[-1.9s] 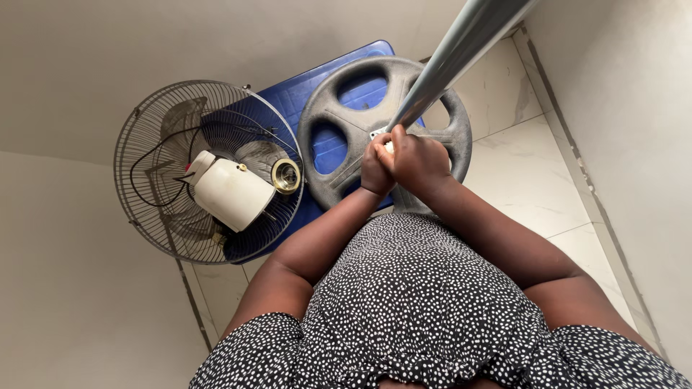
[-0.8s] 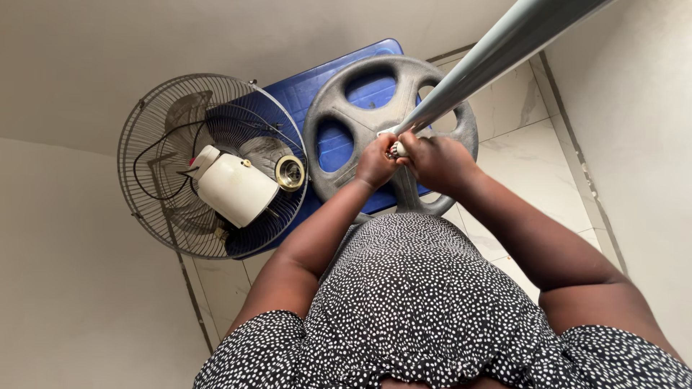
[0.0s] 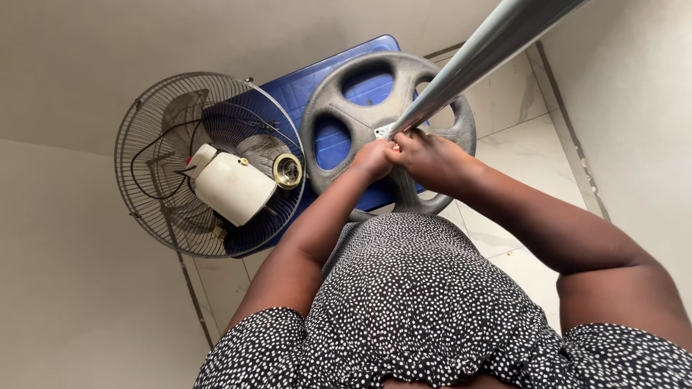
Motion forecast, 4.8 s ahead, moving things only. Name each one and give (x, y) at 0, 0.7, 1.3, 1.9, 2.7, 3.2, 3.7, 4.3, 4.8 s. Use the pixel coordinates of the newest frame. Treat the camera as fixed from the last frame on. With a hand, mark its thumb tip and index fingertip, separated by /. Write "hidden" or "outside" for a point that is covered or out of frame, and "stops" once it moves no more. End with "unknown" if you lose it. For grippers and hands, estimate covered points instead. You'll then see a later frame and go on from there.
screwdriver with stars-and-stripes handle: (395, 146) hidden hidden hidden (393, 142) (391, 144) (436, 138) (443, 144) (427, 121)
left hand: (397, 152)/(396, 155) (390, 156)/(389, 154) (393, 153)/(394, 152) (395, 154)/(396, 151) (396, 125)/(410, 83) (405, 117)/(440, 79) (417, 126)/(432, 100) (411, 120)/(413, 100) (420, 101)/(420, 74)
right hand: (410, 158)/(397, 149) (406, 157)/(402, 151) (407, 151)/(404, 151) (408, 156)/(403, 149) (388, 154)/(390, 126) (388, 156)/(389, 132) (429, 142)/(437, 120) (445, 130)/(443, 105) (400, 125)/(412, 97)

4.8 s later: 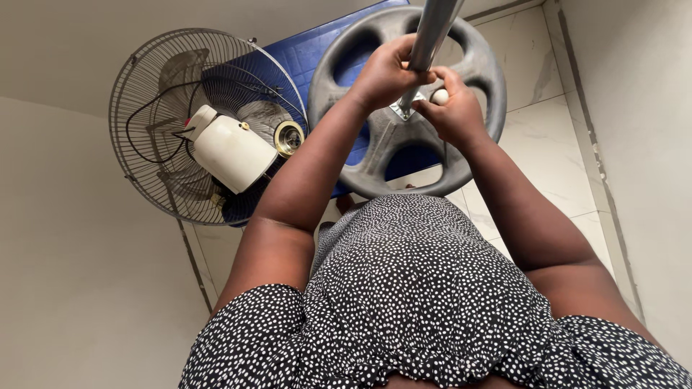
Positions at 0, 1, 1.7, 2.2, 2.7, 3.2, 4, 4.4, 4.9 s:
screwdriver with stars-and-stripes handle: (440, 99) (444, 90) (445, 92) (405, 135) (338, 158) (343, 128) (361, 128) (363, 132) (370, 128)
grey fan stand with round base and pole: (405, 105) (409, 94) (406, 89) (404, 103) stops
left hand: (434, 78)/(436, 48) (442, 61)/(427, 28) (435, 83)/(413, 36) (362, 150)/(350, 134) (325, 162)/(318, 156) (343, 127)/(345, 126) (345, 127)/(345, 124) (344, 127)/(343, 125) (336, 118)/(337, 115)
right hand: (410, 103)/(426, 73) (417, 71)/(418, 58) (417, 88)/(427, 54) (394, 144)/(385, 122) (339, 141)/(331, 119) (348, 113)/(350, 100) (364, 115)/(366, 106) (367, 118)/(368, 110) (394, 103)/(396, 94)

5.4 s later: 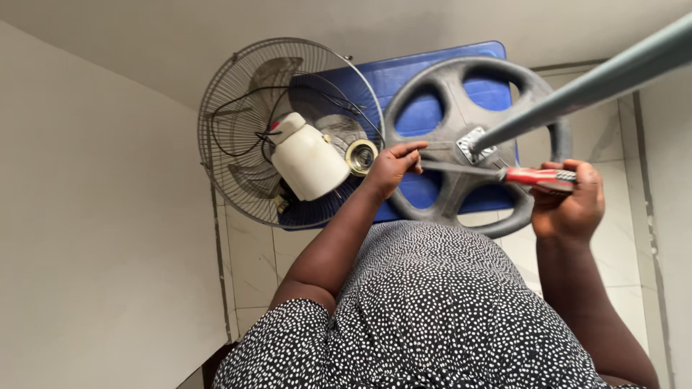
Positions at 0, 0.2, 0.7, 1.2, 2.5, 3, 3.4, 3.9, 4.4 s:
screwdriver with stars-and-stripes handle: (508, 175) (526, 179) (544, 191) (526, 194) (503, 197) (507, 197) (509, 197) (509, 197) (509, 203)
small metal screw: hidden (423, 146) (436, 155) (420, 147) (418, 131) (417, 128) (417, 126) (419, 128) (421, 132)
left hand: (416, 154)/(424, 145) (424, 151)/(432, 139) (428, 155)/(435, 151) (410, 138)/(418, 131) (409, 126)/(417, 114) (407, 127)/(416, 121) (405, 126)/(414, 122) (407, 125)/(419, 126) (412, 129)/(421, 125)
right hand: (588, 169)/(569, 162) (609, 180)/(591, 177) (641, 208)/(624, 201) (563, 232)/(599, 210) (515, 232)/(543, 207) (522, 231)/(553, 209) (525, 233)/(555, 213) (524, 231)/(553, 212) (525, 234)/(559, 216)

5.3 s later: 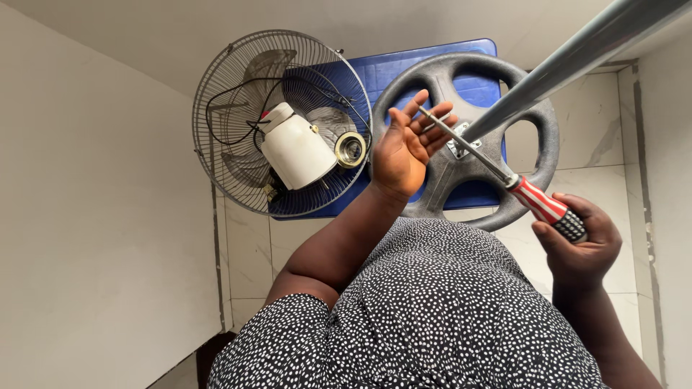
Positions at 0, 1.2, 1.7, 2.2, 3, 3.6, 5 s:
screwdriver with stars-and-stripes handle: (517, 185) (459, 167) (450, 162) (444, 158) (425, 152) (421, 144) (416, 145)
left hand: (388, 109)/(426, 93) (407, 182)/(412, 151) (403, 180)/(413, 151) (403, 178)/(412, 149) (418, 167)/(414, 164) (409, 159)/(403, 161) (402, 160)/(403, 157)
right hand: (533, 223)/(559, 207) (470, 184)/(485, 168) (457, 180)/(473, 168) (454, 174)/(466, 161) (419, 161)/(431, 144) (426, 162)/(410, 151) (405, 149)/(425, 136)

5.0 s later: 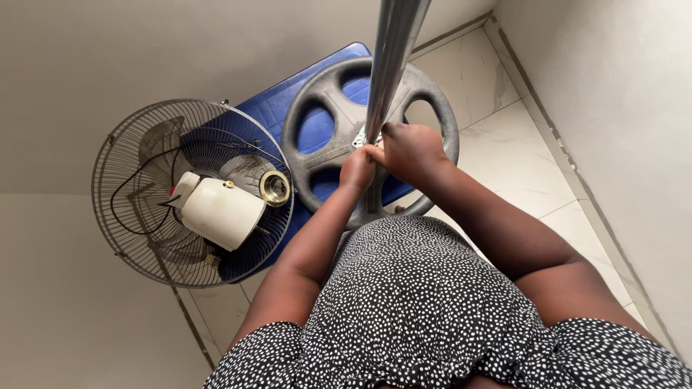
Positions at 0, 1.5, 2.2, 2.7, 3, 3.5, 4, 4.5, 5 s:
screwdriver with stars-and-stripes handle: (378, 145) (388, 152) (390, 155) (388, 156) (385, 154) (387, 154) (389, 154) (393, 151) (386, 155)
left hand: (374, 156)/(375, 153) (383, 158)/(384, 154) (390, 161)/(389, 156) (389, 157)/(385, 157) (383, 156)/(382, 158) (387, 154)/(386, 155) (386, 160)/(383, 160) (388, 153)/(386, 157) (382, 157)/(383, 158)
right hand: (368, 152)/(387, 134) (386, 165)/(398, 140) (386, 163)/(404, 147) (390, 158)/(396, 146) (379, 149)/(393, 139) (396, 159)/(385, 149) (389, 162)/(397, 145) (387, 151)/(413, 144) (406, 163)/(391, 152)

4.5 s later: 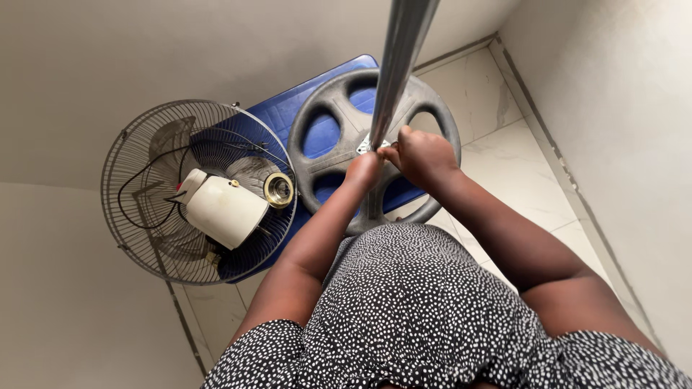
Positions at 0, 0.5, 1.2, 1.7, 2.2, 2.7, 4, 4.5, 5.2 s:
screwdriver with stars-and-stripes handle: (386, 152) (380, 156) (383, 158) (391, 157) (415, 143) (376, 163) (365, 154) (365, 157) (399, 139)
left hand: (381, 156)/(379, 160) (375, 160)/(377, 161) (380, 163)/(381, 164) (390, 170)/(387, 158) (388, 185)/(392, 157) (363, 172)/(357, 159) (340, 152)/(338, 152) (337, 146)/(338, 147) (332, 138)/(339, 132)
right hand: (381, 152)/(405, 145) (399, 163)/(384, 153) (399, 163)/(385, 148) (392, 171)/(393, 146) (422, 151)/(433, 132) (398, 171)/(401, 150) (390, 162)/(393, 140) (390, 164)/(393, 142) (446, 146)/(461, 128)

